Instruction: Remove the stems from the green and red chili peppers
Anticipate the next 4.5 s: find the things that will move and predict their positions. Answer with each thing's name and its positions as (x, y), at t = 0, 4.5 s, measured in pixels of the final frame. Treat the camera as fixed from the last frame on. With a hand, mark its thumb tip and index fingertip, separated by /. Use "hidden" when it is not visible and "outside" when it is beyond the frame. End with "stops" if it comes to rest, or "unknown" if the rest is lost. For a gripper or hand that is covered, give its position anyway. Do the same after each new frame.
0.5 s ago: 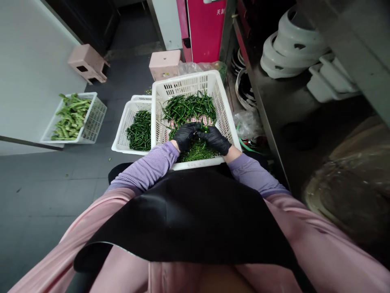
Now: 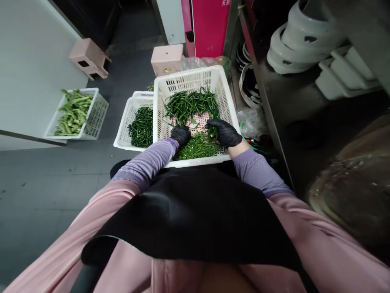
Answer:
left hand: (186, 137)/(188, 136) (212, 129)/(204, 138)

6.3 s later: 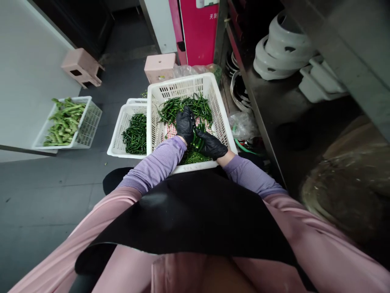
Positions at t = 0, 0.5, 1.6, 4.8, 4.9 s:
handful of green chili peppers: (205, 133) (201, 135) (210, 121) (201, 138) (201, 139)
left hand: (189, 100)/(192, 104) (195, 111)/(192, 116) (198, 114)/(196, 113) (189, 139)/(191, 125) (188, 142)/(194, 130)

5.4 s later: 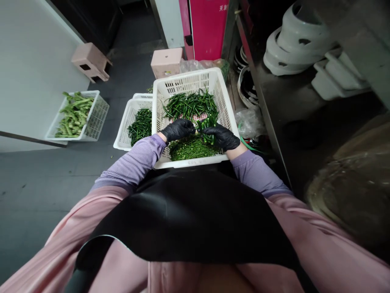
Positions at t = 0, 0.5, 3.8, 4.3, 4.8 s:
handful of green chili peppers: (208, 129) (212, 125) (157, 128) hidden hidden
left hand: (197, 132)/(192, 133) (182, 136)/(181, 132) (180, 156)/(182, 156) (172, 162)/(175, 164) unknown
right hand: (202, 131)/(202, 127) (204, 123)/(207, 121) (149, 123)/(150, 123) unknown

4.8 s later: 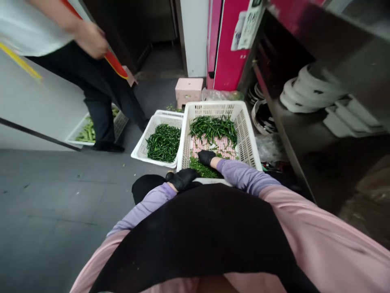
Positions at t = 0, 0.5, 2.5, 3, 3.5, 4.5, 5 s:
pile of green chili peppers: (213, 129) (213, 129) (207, 130) (202, 137) (203, 139) (205, 141) (206, 143)
right hand: (198, 160)/(198, 157) (204, 165)/(200, 164) (220, 121)/(228, 123) (210, 140)/(214, 143) (204, 125)/(206, 123) unknown

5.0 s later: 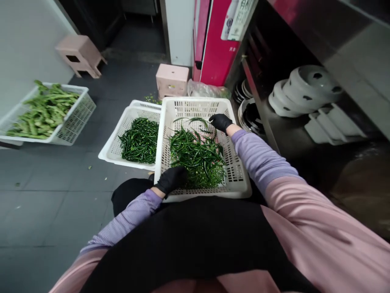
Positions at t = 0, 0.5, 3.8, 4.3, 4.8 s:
left hand: (185, 174)/(187, 174) (186, 176)/(190, 178) (212, 150)/(210, 150) (224, 155)/(220, 158) (203, 164)/(202, 158)
right hand: (211, 123)/(209, 121) (203, 124)/(201, 121) (236, 137)/(239, 144) (227, 142)/(231, 147) (230, 142)/(231, 151)

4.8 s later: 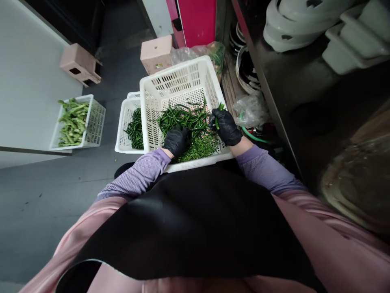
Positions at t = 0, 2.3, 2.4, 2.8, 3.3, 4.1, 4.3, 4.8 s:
handful of green chili peppers: (218, 116) (220, 116) (221, 118) (210, 119) (221, 116) (212, 119) (209, 119) (214, 118)
left hand: (189, 138)/(189, 132) (205, 141)/(205, 142) (203, 139)/(204, 139) (199, 126)/(198, 127) (174, 129)/(167, 131) (204, 129)/(201, 131) (204, 131)/(201, 132) (192, 132)/(195, 129)
right hand: (207, 108)/(211, 118) (213, 100)/(217, 112) (208, 105)/(215, 113) (194, 122)/(200, 121) (212, 103)/(212, 114) (195, 117)/(202, 120) (194, 117)/(201, 120) unknown

